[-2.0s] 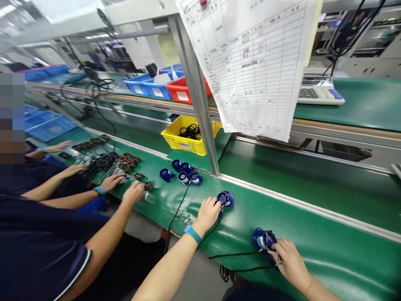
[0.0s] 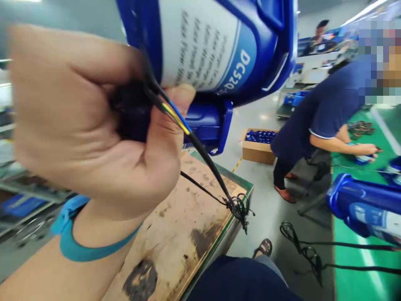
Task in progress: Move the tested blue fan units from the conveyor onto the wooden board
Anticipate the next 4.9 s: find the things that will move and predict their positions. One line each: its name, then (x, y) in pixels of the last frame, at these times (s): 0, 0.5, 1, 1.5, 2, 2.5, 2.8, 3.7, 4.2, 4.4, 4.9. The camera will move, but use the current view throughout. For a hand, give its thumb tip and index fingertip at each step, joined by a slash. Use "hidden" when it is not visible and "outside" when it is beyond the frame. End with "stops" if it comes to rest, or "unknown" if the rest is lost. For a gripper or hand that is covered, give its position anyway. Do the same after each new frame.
pair of blue fan units with black cords: hidden (68, 193) (123, 211) (120, 212) (120, 212) (120, 212) (120, 212) (112, 215) (124, 212) (124, 210) (118, 212)
pair of blue fan units with black cords: hidden (130, 175) (155, 192) (152, 191) stops

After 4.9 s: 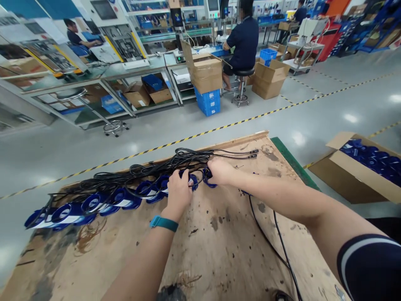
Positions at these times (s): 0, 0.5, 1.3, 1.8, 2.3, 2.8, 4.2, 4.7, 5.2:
pair of blue fan units with black cords: (263, 186) (263, 186) (263, 186) (263, 186) (263, 186) (268, 190) (239, 180) (230, 174) (231, 168)
left hand: (187, 182)/(187, 170) (188, 180)/(187, 166) (274, 249)/(266, 240) outside outside (268, 217)/(256, 183) (260, 188)/(268, 172) (253, 171)/(245, 158) (228, 172)/(228, 160)
right hand: (209, 179)/(209, 169) (198, 183)/(206, 165) outside outside outside outside (220, 145)/(217, 143) (216, 152)/(220, 147) (244, 169)/(235, 157)

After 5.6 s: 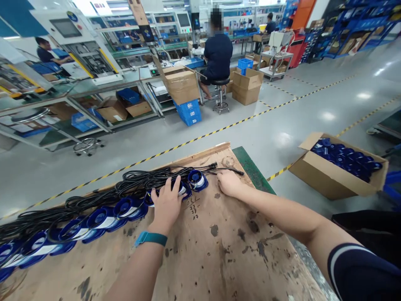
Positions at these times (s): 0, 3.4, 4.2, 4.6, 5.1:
pair of blue fan units with black cords: hidden hidden (148, 293) (158, 271) (172, 271)

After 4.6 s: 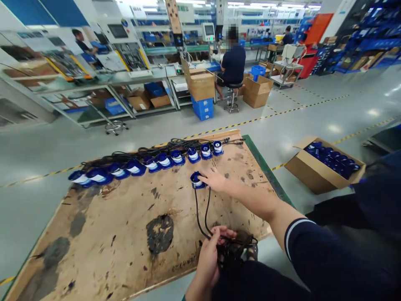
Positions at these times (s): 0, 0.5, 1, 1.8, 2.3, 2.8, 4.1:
pair of blue fan units with black cords: (199, 180) (206, 179) (206, 179) (216, 176) (230, 165) (243, 140) (231, 148)
left hand: (221, 226)/(226, 229) (219, 214)/(227, 216) (207, 245)/(201, 257) (212, 181)/(211, 169) (224, 171)/(223, 162) unknown
right hand: (207, 185)/(200, 178) (258, 276)/(258, 273) (253, 271)/(254, 268) (288, 198)/(272, 198) (295, 162)/(281, 165) (247, 123)/(244, 123) (236, 148)/(233, 140)

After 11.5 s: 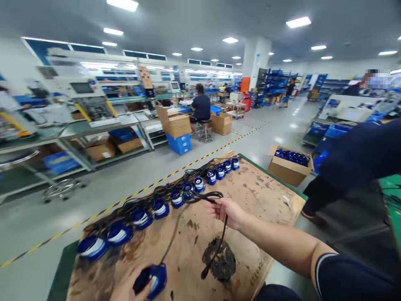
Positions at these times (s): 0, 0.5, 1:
blue fan unit with black cord: (151, 281) (252, 196) (256, 175)
left hand: (143, 280)/(144, 268) (246, 209)/(250, 200) unknown
right hand: (214, 201)/(208, 200) (253, 158)/(251, 157) (256, 175)/(253, 177)

